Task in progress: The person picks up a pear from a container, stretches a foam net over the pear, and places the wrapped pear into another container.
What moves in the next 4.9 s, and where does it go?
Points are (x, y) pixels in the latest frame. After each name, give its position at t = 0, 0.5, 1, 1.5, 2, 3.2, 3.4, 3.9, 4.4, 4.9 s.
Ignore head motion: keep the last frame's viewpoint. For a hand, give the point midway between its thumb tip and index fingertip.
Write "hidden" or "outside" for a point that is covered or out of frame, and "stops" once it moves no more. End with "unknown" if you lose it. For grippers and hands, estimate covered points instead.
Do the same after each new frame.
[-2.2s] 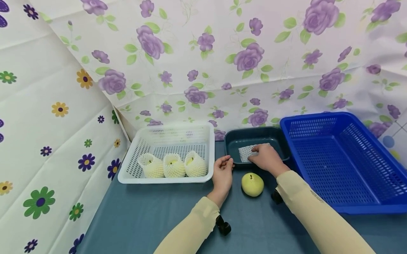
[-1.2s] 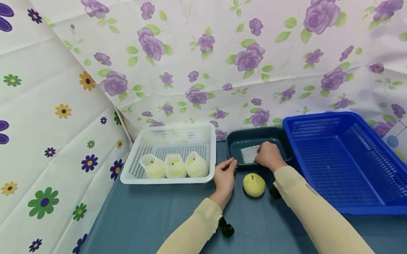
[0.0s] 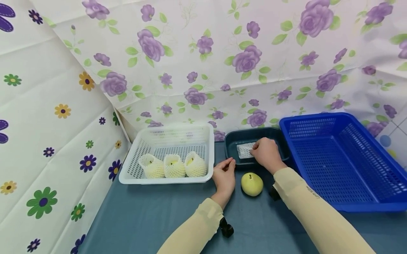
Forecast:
white foam net sleeve: (246, 150) (243, 146) (241, 143) (238, 157) (242, 171) (246, 178) (246, 178) (244, 178) (247, 166) (252, 169)
left hand: (231, 157) (232, 158) (229, 153) (235, 150) (239, 155) (243, 155) (243, 157) (246, 160) (243, 160) (241, 166)
right hand: (247, 150) (245, 146) (248, 146) (245, 163) (245, 157) (247, 158) (248, 158) (250, 161) (254, 162) (256, 171)

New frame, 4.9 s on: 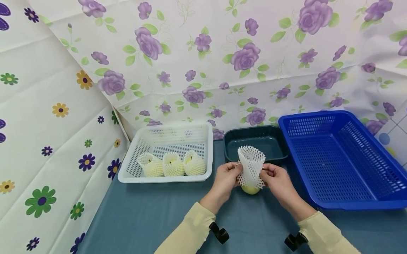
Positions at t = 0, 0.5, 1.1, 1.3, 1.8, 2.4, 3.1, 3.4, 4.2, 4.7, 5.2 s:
left hand: (240, 165) (239, 168) (237, 169) (237, 170) (234, 170) (235, 174) (234, 172) (244, 177) stops
right hand: (255, 169) (255, 172) (256, 172) (259, 173) (259, 171) (259, 174) (258, 174) (249, 176) (248, 181) stops

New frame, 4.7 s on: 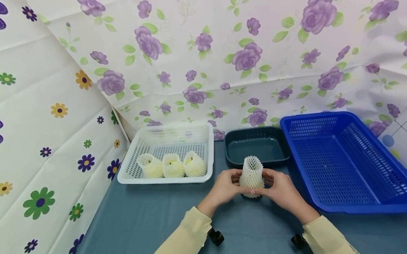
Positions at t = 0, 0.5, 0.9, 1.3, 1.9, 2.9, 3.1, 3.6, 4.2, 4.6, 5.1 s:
yellow-green pear: (252, 183) (252, 183) (251, 183) (252, 171) (249, 159) (252, 158) (252, 159) (251, 159) (253, 158) (251, 156) (246, 156)
white foam net sleeve: (252, 176) (252, 177) (251, 176) (253, 164) (251, 151) (255, 150) (255, 151) (254, 152) (253, 151) (251, 150) (243, 149)
left hand: (246, 178) (246, 181) (245, 181) (241, 167) (234, 157) (235, 156) (234, 157) (234, 157) (236, 158) (242, 157) (240, 154)
right hand: (250, 178) (249, 181) (250, 181) (255, 167) (254, 156) stops

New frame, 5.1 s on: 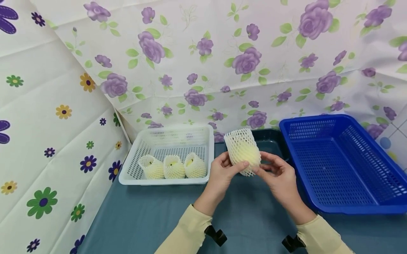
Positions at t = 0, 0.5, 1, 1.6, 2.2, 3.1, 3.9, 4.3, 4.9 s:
yellow-green pear: (246, 157) (247, 157) (247, 156) (238, 157) (226, 157) (191, 132) (195, 139) (195, 143) (197, 149)
white foam net sleeve: (243, 150) (246, 150) (247, 150) (234, 152) (221, 153) (188, 130) (193, 136) (193, 140) (196, 145)
left hand: (240, 155) (238, 154) (237, 153) (236, 156) (223, 153) (190, 134) (194, 137) (192, 140) (195, 147)
right hand: (253, 159) (252, 156) (250, 156) (241, 160) (234, 159) (209, 166) (207, 169) stops

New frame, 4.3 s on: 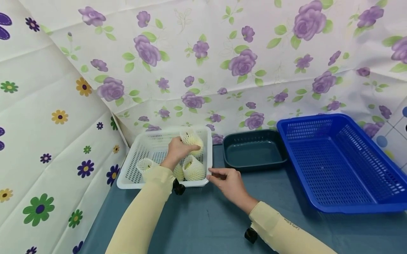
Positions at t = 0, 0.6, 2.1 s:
yellow-green pear: (193, 145) (195, 151) (196, 153)
white foam net sleeve: (191, 143) (194, 147) (195, 150)
left hand: (190, 142) (193, 149) (197, 154)

